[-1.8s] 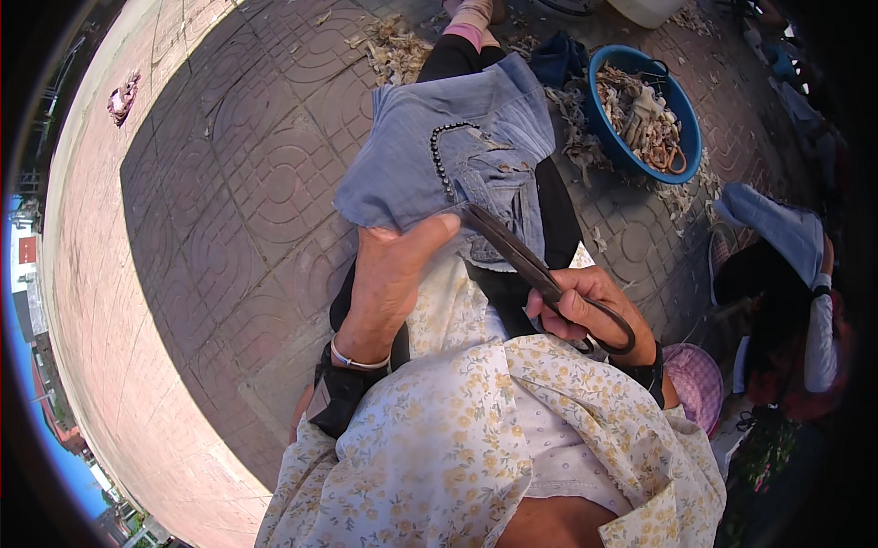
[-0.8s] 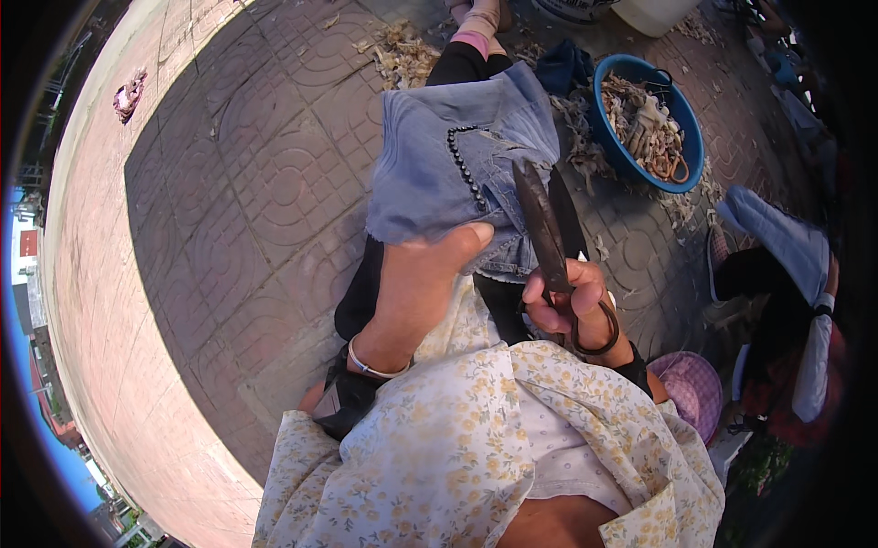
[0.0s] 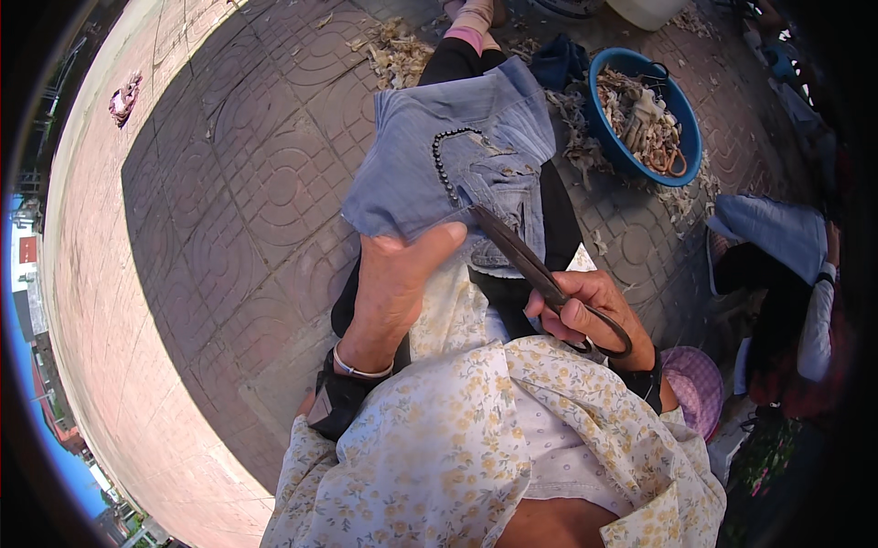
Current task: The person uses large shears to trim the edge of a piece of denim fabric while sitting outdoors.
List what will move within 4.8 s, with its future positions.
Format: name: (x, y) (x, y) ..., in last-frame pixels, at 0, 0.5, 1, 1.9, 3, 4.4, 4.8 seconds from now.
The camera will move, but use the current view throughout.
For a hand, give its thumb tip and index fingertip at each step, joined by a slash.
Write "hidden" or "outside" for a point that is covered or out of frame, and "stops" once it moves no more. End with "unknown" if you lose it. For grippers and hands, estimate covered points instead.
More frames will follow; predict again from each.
right hand: (567, 309)/(535, 317) (568, 308)/(539, 324) (564, 304)/(532, 319) (574, 309)/(539, 319) (567, 317)/(540, 336) (574, 300)/(534, 313) (564, 306)/(534, 322)

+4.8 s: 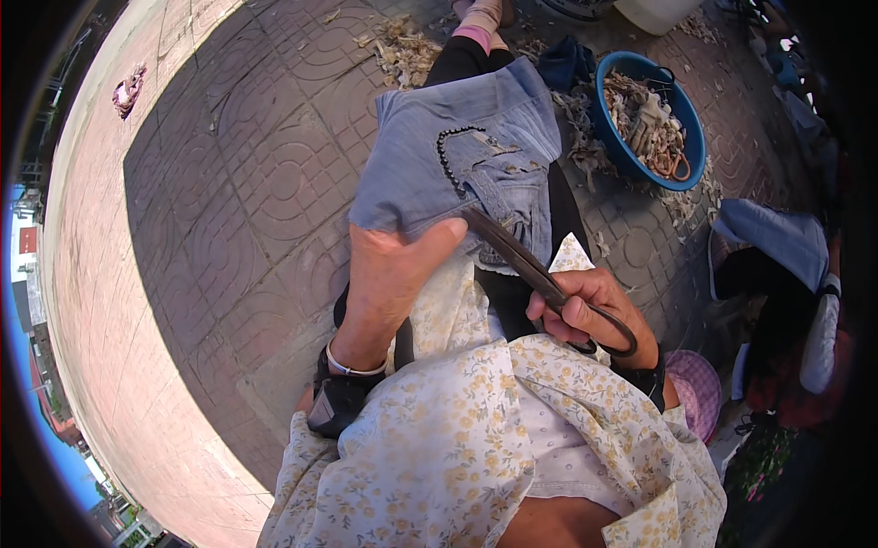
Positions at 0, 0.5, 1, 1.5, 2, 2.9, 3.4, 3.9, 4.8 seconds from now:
large dark metal shears: (545, 284) (548, 286) (545, 284) (593, 222) (554, 279) (542, 283) (643, 186) (542, 282) (538, 295)
left hand: (457, 222)/(434, 163) (458, 223)/(440, 164) (449, 219)/(432, 164) (478, 237)/(452, 184) (452, 213)/(443, 195) (420, 230)/(419, 224) (471, 238)/(464, 218) (447, 220)/(432, 239) (442, 239)/(438, 223)
right hand: (571, 304)/(539, 321) (570, 303)/(541, 321) (572, 293)/(539, 325) (636, 214)/(566, 233) (577, 294)/(540, 313) (568, 297)/(537, 321) (687, 190)/(607, 194) (566, 300)/(536, 320) (563, 309)/(536, 331)

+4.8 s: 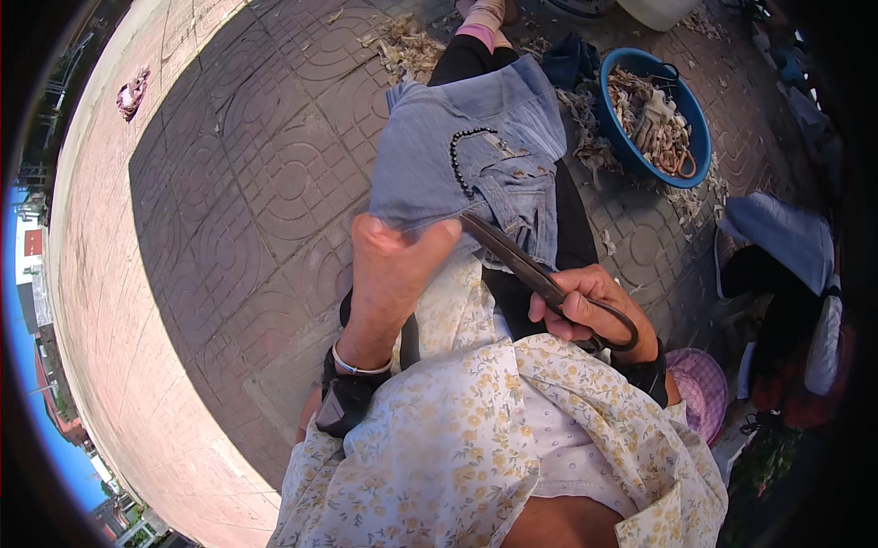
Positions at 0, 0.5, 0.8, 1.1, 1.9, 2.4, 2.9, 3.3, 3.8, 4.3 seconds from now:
large dark metal shears: (545, 285) (584, 214) (558, 238) (543, 271) (536, 275) (519, 263) (505, 260) (568, 208) (547, 278) (550, 271)
light blue denim piece with beaded trim: (472, 159) (480, 151) (465, 151) (464, 149) (466, 150) (461, 147) (454, 146) (461, 148) stops
left hand: (448, 229)/(444, 213) (492, 228)/(482, 202) (437, 214)/(435, 175) (434, 211)/(436, 198) (436, 217)/(438, 206) (435, 201)/(428, 206) (411, 183)/(418, 182) (454, 211)/(446, 204) (445, 222)/(441, 182) (444, 222)/(439, 187)
right hand: (569, 298)/(542, 321) (633, 216)/(563, 235) (609, 262)/(541, 273) (570, 290)/(538, 309) (559, 290)/(536, 312) (548, 286)/(511, 296) (546, 266)/(488, 295) (612, 230)/(531, 228) (573, 296)/(538, 308) (575, 291)/(539, 307)

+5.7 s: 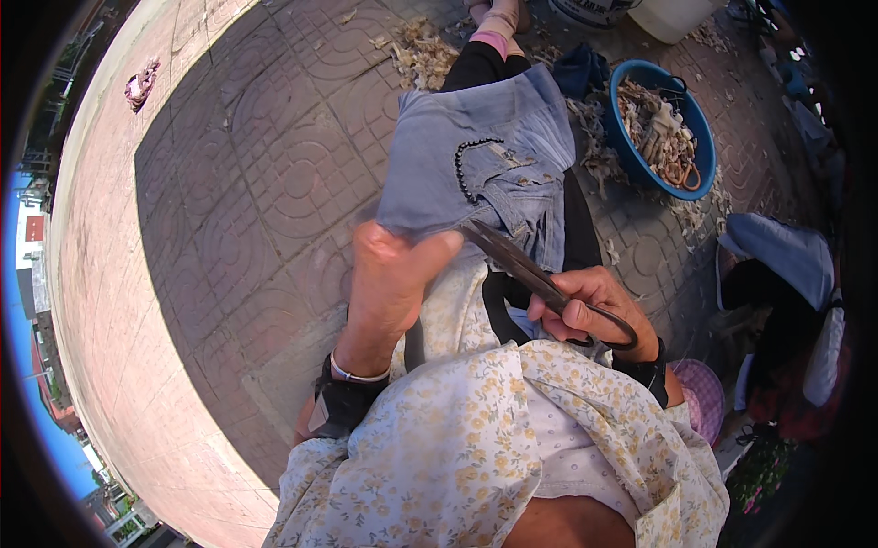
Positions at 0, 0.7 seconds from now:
large dark metal shears: (547, 290) (621, 179)
left hand: (455, 239)/(456, 202) (472, 233)/(474, 208)
right hand: (570, 308)/(540, 320) (671, 196)/(575, 207)

